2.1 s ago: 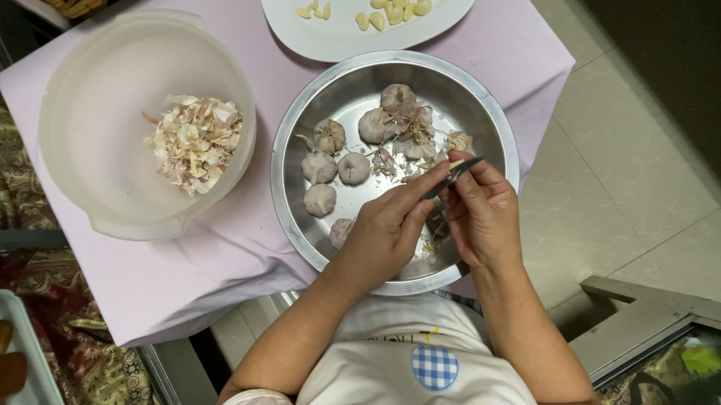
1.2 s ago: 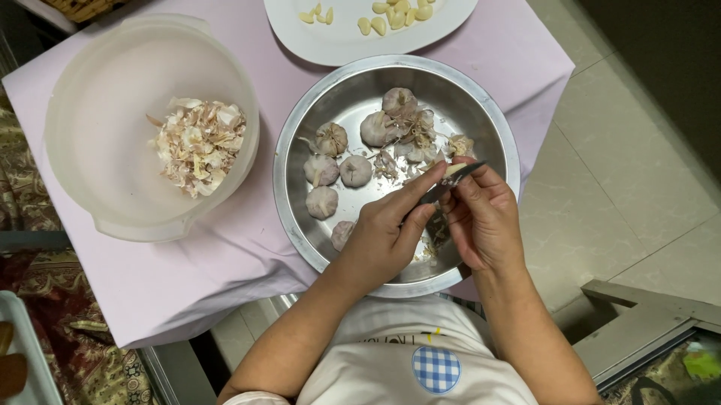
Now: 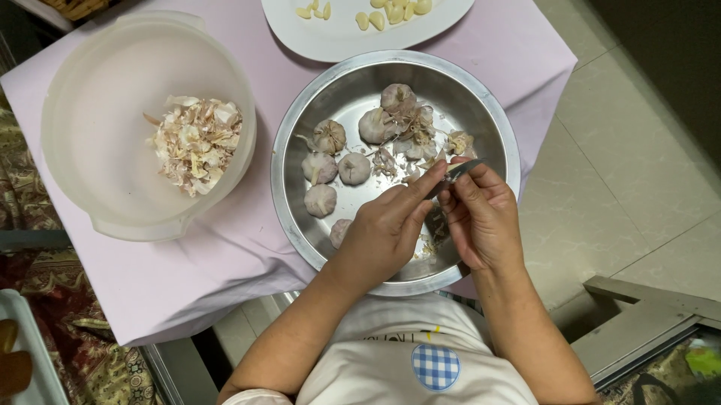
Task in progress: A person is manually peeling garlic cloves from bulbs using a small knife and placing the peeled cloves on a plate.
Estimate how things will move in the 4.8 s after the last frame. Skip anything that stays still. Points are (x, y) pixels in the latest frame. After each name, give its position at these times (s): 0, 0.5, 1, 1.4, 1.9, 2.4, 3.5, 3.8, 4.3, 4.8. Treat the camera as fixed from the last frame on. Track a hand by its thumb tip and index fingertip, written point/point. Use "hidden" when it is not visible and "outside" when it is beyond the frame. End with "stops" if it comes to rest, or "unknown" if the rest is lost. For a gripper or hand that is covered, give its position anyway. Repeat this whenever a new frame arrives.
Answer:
small green-handled knife: (433, 192) (423, 197) (424, 193) (424, 198) (414, 201) (427, 197) stops
left hand: (432, 197)/(451, 157) (421, 202)/(438, 164) (422, 201)/(442, 165) (425, 209)/(445, 166) (412, 201)/(433, 171) (422, 207)/(442, 169) (421, 204)/(438, 169) (422, 204)/(439, 167) (416, 200)/(432, 167) (422, 203)/(441, 168)

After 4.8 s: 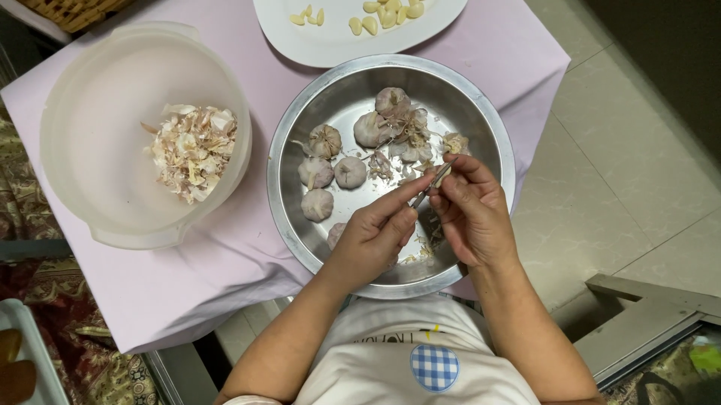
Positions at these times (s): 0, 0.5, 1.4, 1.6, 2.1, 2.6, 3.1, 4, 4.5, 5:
small green-handled knife: (417, 201) (396, 188) (411, 203) (412, 203) (414, 202) (420, 195) (403, 218) (427, 209) (425, 207) (430, 203)
garlic clove: (443, 172) (442, 173) (440, 178) (441, 179) (443, 179) (439, 175) (447, 173) (456, 176) (457, 171) (458, 171)
left hand: (416, 206)/(434, 171) (394, 197)/(410, 158) (421, 208)/(433, 164) (420, 211)/(432, 168) (424, 206)/(438, 166) (419, 200)/(431, 171) (405, 199)/(416, 169) (429, 211)/(445, 168) stops
right hand: (451, 181)/(450, 162) (441, 185)/(450, 161) (432, 184)/(441, 168) (435, 184)/(444, 165) (435, 184)/(444, 168) (435, 182)/(445, 165) (445, 177)/(451, 163) (460, 180)/(463, 165) stops

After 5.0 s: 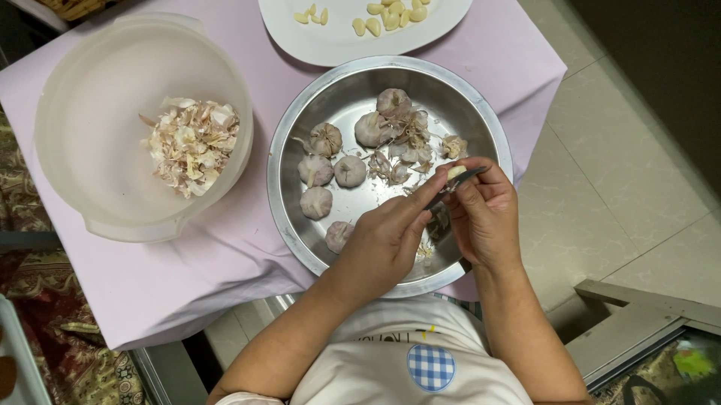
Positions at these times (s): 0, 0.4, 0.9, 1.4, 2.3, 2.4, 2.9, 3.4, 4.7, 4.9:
small green-handled knife: (430, 202) (428, 197) (424, 206) (414, 205) (417, 204) (423, 209) (426, 203) (412, 212) (417, 204) (409, 197)
left hand: (426, 213)/(447, 171) (420, 205)/(444, 170) (421, 215)/(442, 176) (413, 207)/(435, 175) (415, 210)/(435, 173) (424, 217)/(441, 173) (421, 208)/(447, 172) (411, 209)/(432, 175) (409, 207)/(431, 174) (405, 203)/(421, 159)
right hand: (461, 181)/(463, 164) (458, 179)/(460, 165) (459, 182)/(462, 168) (461, 180)/(462, 168) (463, 181)/(462, 166) (461, 183)/(462, 168) (459, 182)/(461, 167) (462, 183)/(458, 166) (457, 185)/(454, 168) (446, 187)/(454, 173)

